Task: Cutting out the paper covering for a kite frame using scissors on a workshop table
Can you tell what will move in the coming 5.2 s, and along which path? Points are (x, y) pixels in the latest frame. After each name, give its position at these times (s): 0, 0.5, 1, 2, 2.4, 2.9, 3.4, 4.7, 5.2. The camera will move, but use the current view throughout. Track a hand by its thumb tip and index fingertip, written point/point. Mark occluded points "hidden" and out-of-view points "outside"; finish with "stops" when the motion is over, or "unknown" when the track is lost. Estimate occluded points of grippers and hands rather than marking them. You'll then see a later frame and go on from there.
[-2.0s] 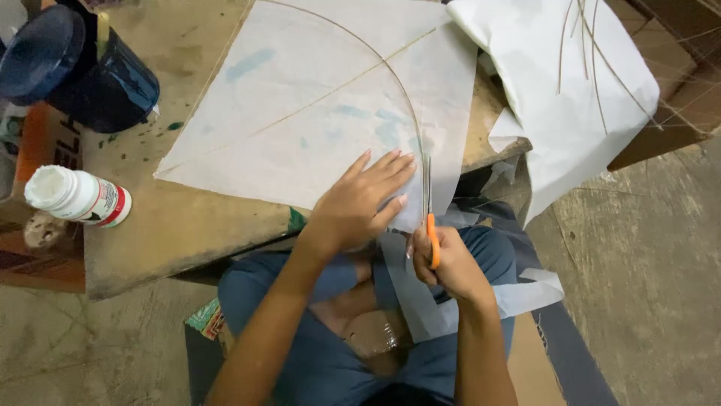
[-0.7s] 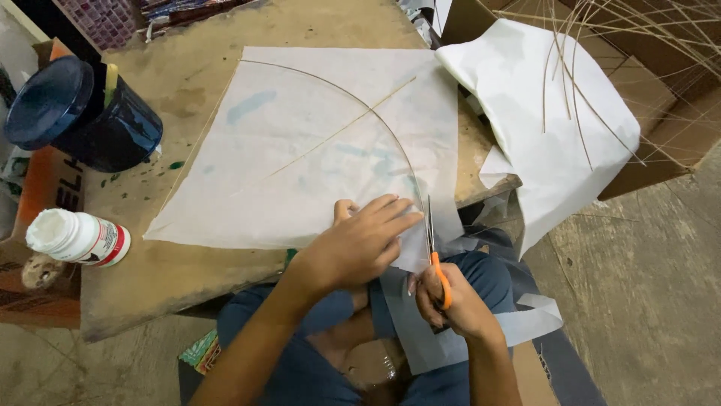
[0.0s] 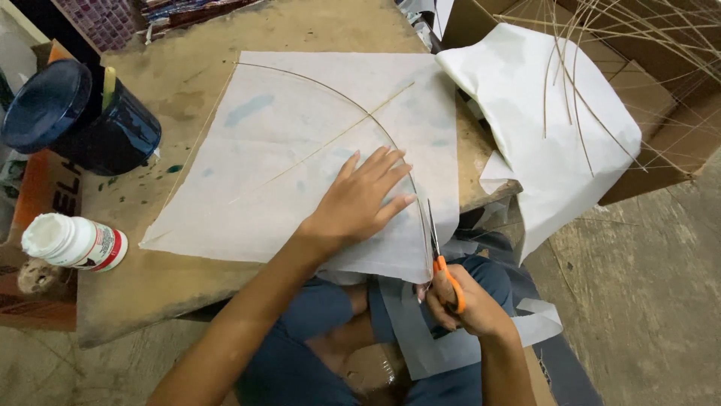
orange-handled scissors: (439, 259) (438, 256) (438, 252) (433, 244) (433, 241) (433, 238) (432, 235) (431, 227) (431, 227)
right hand: (436, 270)/(421, 303) (427, 267)/(424, 305) (430, 264)/(425, 298) (421, 259)/(447, 288) (417, 258)/(445, 282) (419, 252)/(430, 285) (416, 248)/(428, 283) (412, 238)/(428, 274) (413, 235)/(429, 274)

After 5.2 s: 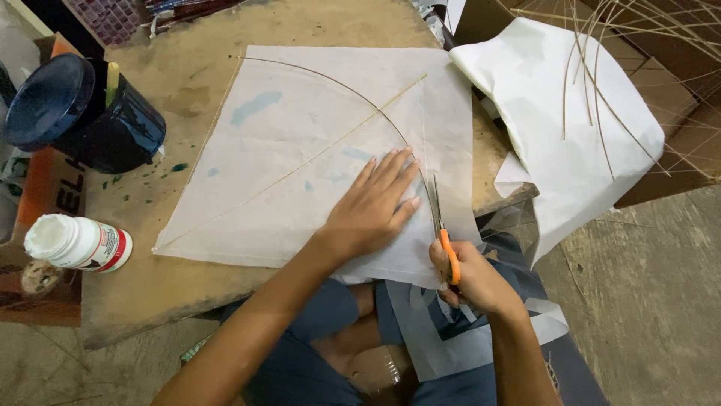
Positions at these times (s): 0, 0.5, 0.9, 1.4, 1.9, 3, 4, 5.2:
orange-handled scissors: (443, 231) (443, 233) (442, 228) (448, 232) (460, 252) (451, 290) (434, 306) (435, 297)
bamboo kite frame: (326, 149) (325, 149) (325, 151) (326, 151) (327, 151) (321, 177) stops
translucent white paper sheet: (329, 158) (328, 160) (328, 160) (329, 160) (329, 160) (328, 183) stops
left hand: (419, 200)/(420, 165) (421, 210)/(422, 169) (422, 211)/(423, 169) (423, 220)/(423, 176) (427, 284)/(431, 209) (394, 252)/(391, 228) (406, 253)/(412, 207) (401, 237)/(403, 199)
right hand: (423, 240)/(439, 280) (427, 243)/(440, 283) (421, 237)/(439, 278) (437, 238)/(445, 287) (453, 260)/(460, 310) (439, 307)/(435, 336) (420, 327)/(438, 356) (439, 321)/(405, 330)

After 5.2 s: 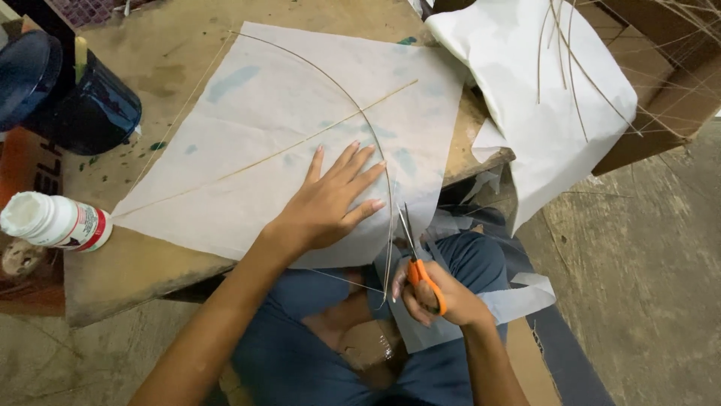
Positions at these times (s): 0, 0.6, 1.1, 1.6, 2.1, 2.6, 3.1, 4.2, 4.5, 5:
orange-handled scissors: (417, 261) (406, 241) (403, 245) (403, 238) (401, 235) (400, 234) (403, 230) (403, 236) (402, 235) (402, 229)
left hand: (382, 202)/(384, 167) (376, 193)/(384, 158) (376, 198)/(383, 165) (377, 198)/(384, 164) (373, 195)/(383, 164) (366, 185)/(375, 162) stops
right hand: (420, 281)/(389, 294) (385, 254)/(400, 292) (382, 262)/(383, 285) (380, 253)/(373, 273) (381, 246)/(372, 271) (377, 247)/(370, 270) (386, 244)/(375, 270) (384, 250)/(377, 277) (383, 250)/(374, 276) (384, 243)/(373, 266)

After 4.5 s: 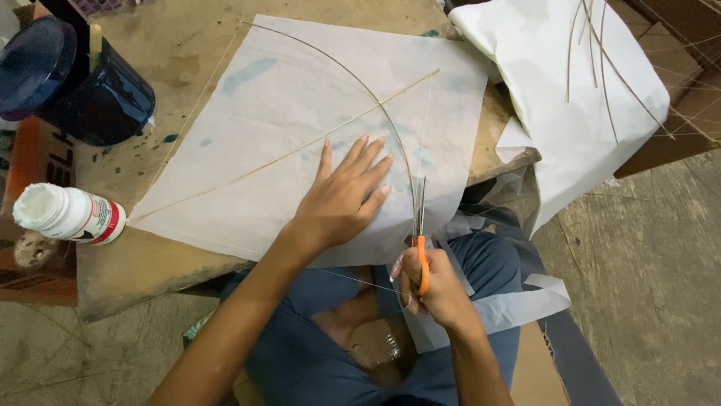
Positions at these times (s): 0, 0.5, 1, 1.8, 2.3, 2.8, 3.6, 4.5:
orange-handled scissors: (420, 237) (420, 230) (420, 222) (422, 222) (422, 219) (421, 215) (423, 206) (422, 205)
right hand: (401, 251)/(390, 278) (402, 244)/(390, 267) (404, 235)/(390, 260) (406, 235)/(395, 264) (409, 227)/(393, 258) (401, 223)/(389, 256) (409, 211)/(392, 246) (405, 212)/(392, 244)

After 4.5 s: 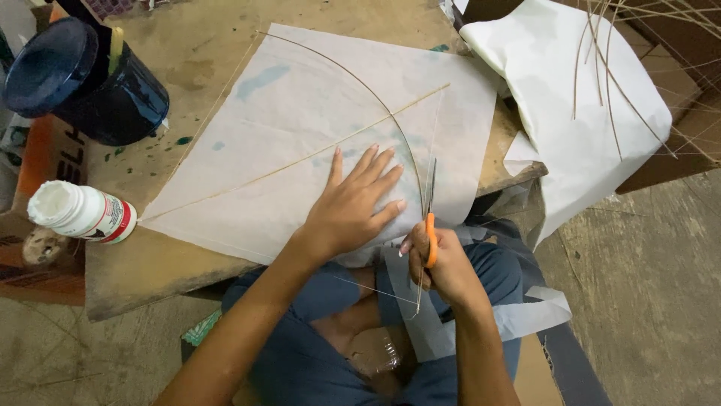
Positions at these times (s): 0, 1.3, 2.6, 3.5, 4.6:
orange-handled scissors: (430, 214) (438, 247) (436, 244) (437, 241) (436, 233)
bamboo kite frame: (330, 147) (329, 172) stops
translucent white paper sheet: (338, 151) (335, 169) stops
left hand: (403, 204)/(403, 171) (403, 244)/(407, 198) (393, 203)/(396, 169) (408, 253)/(408, 180) (404, 241)/(406, 182)
right hand: (414, 221)/(400, 252) (429, 256)/(425, 307) (421, 249)/(406, 281) (424, 246)/(412, 288) (428, 238)/(404, 269)

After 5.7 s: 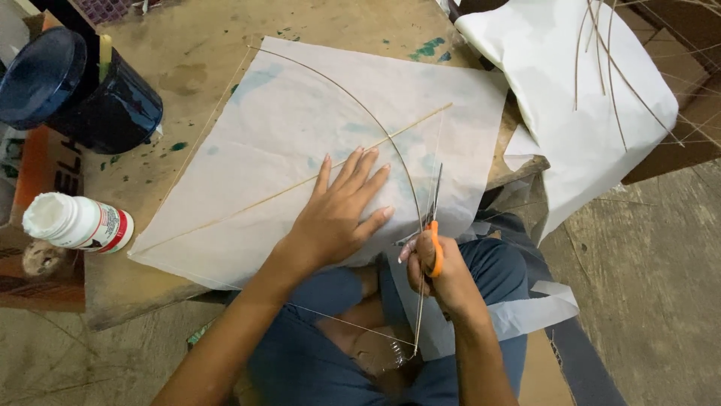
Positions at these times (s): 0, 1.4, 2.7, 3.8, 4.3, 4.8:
orange-handled scissors: (434, 222) (436, 209) (446, 244) (442, 232) (441, 226) (440, 223)
bamboo kite frame: (326, 171) (327, 172) (330, 188) stops
left hand: (392, 210)/(390, 171) (387, 205)/(389, 172) (387, 223)/(388, 185) (404, 219)/(400, 175) stops
right hand: (420, 228)/(397, 256) (421, 213)/(405, 249) (439, 251)/(416, 282) (426, 241)/(405, 266) (427, 233)/(407, 262) (425, 230)/(408, 259)

